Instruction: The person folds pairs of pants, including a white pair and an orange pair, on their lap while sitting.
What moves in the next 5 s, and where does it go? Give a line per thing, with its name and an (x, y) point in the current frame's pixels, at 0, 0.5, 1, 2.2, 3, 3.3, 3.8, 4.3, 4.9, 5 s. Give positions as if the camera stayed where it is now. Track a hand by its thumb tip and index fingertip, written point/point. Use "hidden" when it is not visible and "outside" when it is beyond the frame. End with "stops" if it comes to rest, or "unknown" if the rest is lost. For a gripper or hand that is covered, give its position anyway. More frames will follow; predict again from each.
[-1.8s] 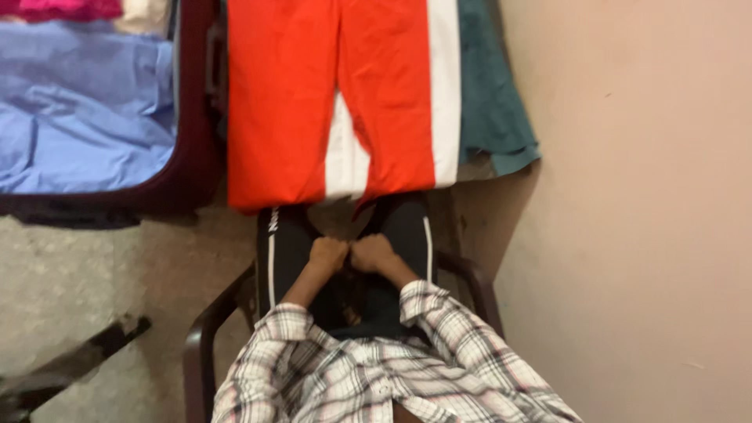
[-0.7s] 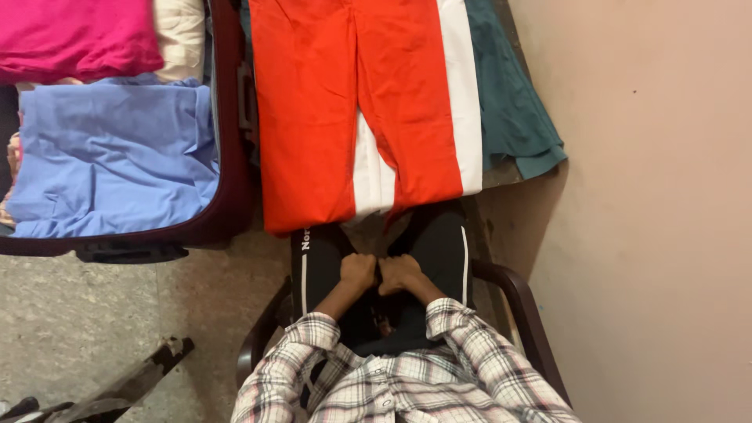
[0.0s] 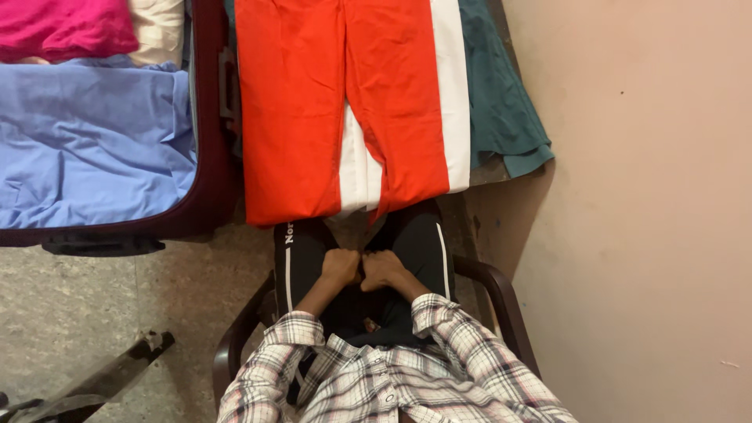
left hand: (354, 271)/(350, 267) (355, 272)/(349, 267) (354, 273)/(350, 267) (358, 269)/(355, 262) (337, 169)/(322, 149) (336, 165)/(310, 136) (348, 129)/(312, 99) (335, 101)/(313, 85) (328, 98)/(313, 86) (328, 98)/(314, 85)
right hand: (367, 284)/(367, 263) (366, 283)/(369, 272) (365, 284)/(368, 272) (365, 278)/(364, 260) (386, 161)/(386, 147) (379, 161)/(391, 134) stops

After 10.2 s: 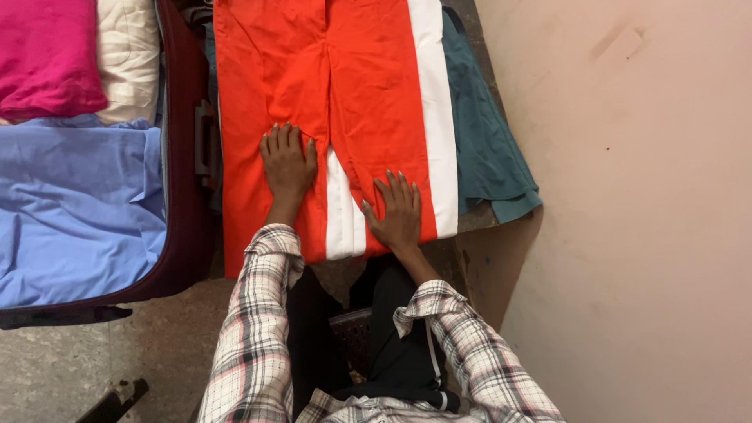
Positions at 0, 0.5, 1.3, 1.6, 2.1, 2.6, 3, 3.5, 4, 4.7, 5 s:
orange pants: (324, 120) (324, 120) (324, 120) (324, 120) (324, 120) (329, 128) stops
left hand: (312, 142)/(295, 129) (312, 142)/(296, 128) (309, 131)/(293, 128) (310, 131)/(292, 123) (309, 131)/(292, 121) (309, 131)/(292, 123) (306, 129)/(292, 123) (308, 129)/(292, 123) (308, 130)/(290, 122) (310, 133)/(301, 132) (318, 163)/(313, 157)
right hand: (365, 204)/(378, 181) (364, 204)/(378, 181) (361, 198)/(376, 177) (379, 114)/(391, 106) (382, 38)/(397, 35) (396, 22)/(400, 8) (418, 17)/(424, 1) (345, 55)/(358, 33) (339, 131)/(353, 97) (350, 231)/(362, 194) (360, 282)/(370, 245)

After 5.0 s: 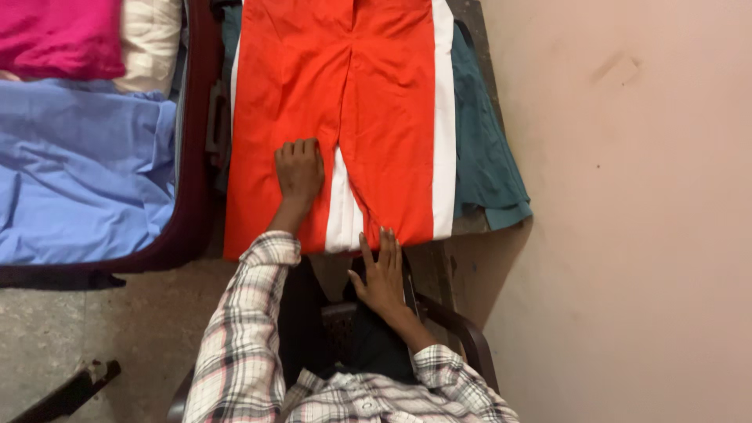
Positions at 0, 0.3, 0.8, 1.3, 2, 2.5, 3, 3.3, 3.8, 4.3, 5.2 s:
left hand: (318, 149)/(313, 143) (328, 221)/(321, 208) (305, 267)/(292, 255) (316, 252)/(301, 239) (319, 258)/(318, 243) (324, 272)/(330, 256) (329, 250)/(318, 255) (308, 197)/(288, 167) (310, 195)/(288, 166) (308, 191)/(291, 172) (302, 192)/(293, 186)
right hand: (349, 269)/(363, 232) (368, 272)/(381, 253) (365, 273)/(372, 249) (351, 267)/(365, 249) (351, 274)/(366, 252) (352, 280)/(360, 266) (385, 249)/(390, 255) (378, 191)/(400, 165) (375, 194)/(397, 170) (387, 197)/(390, 194) (386, 196)/(389, 195)

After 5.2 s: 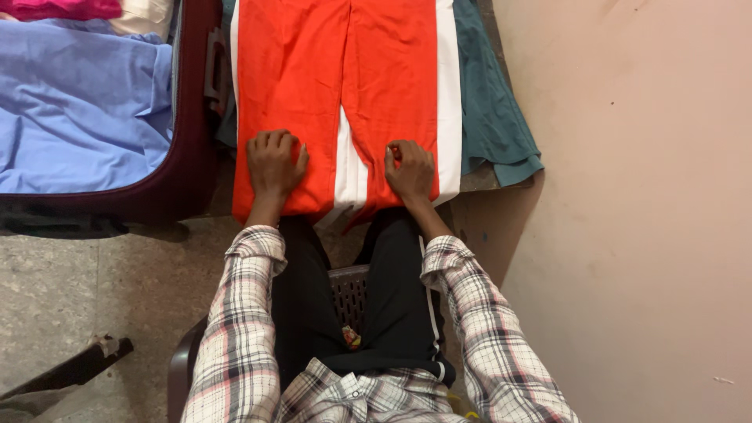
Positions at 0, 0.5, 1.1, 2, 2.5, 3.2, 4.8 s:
left hand: (304, 147)/(294, 141) (303, 147)/(292, 153) (303, 147)/(293, 152) (297, 149)/(287, 152) (294, 145)/(284, 148) (292, 157)/(280, 147) (291, 152)/(282, 154)
right hand: (388, 148)/(391, 147) (389, 150)/(392, 149) (389, 150)/(392, 150) (339, 123)/(342, 107) (159, 42)/(157, 26) outside unknown

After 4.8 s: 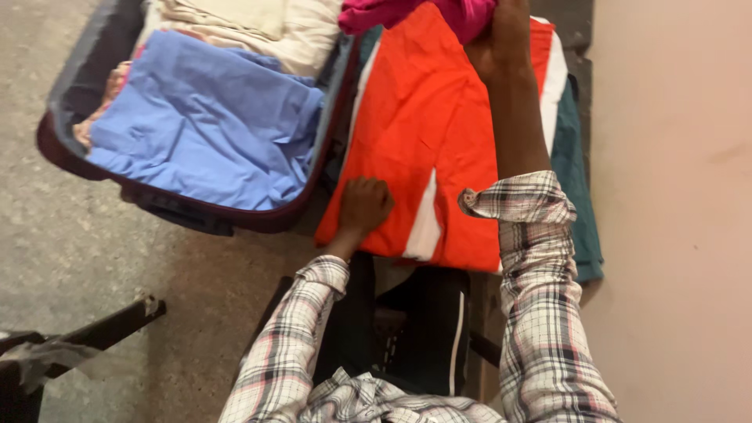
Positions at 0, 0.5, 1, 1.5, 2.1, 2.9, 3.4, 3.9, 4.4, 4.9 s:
pink pants: hidden (491, 97) (459, 150) (459, 150) (470, 150) (491, 169) (492, 170) (504, 127) (458, 121) (433, 120)
left hand: (391, 194)/(383, 193) (395, 197)/(386, 197) (394, 200)/(384, 201) (398, 154)/(375, 149) (437, 130)/(425, 124) (456, 148)/(432, 125) (446, 141)/(425, 127) unknown

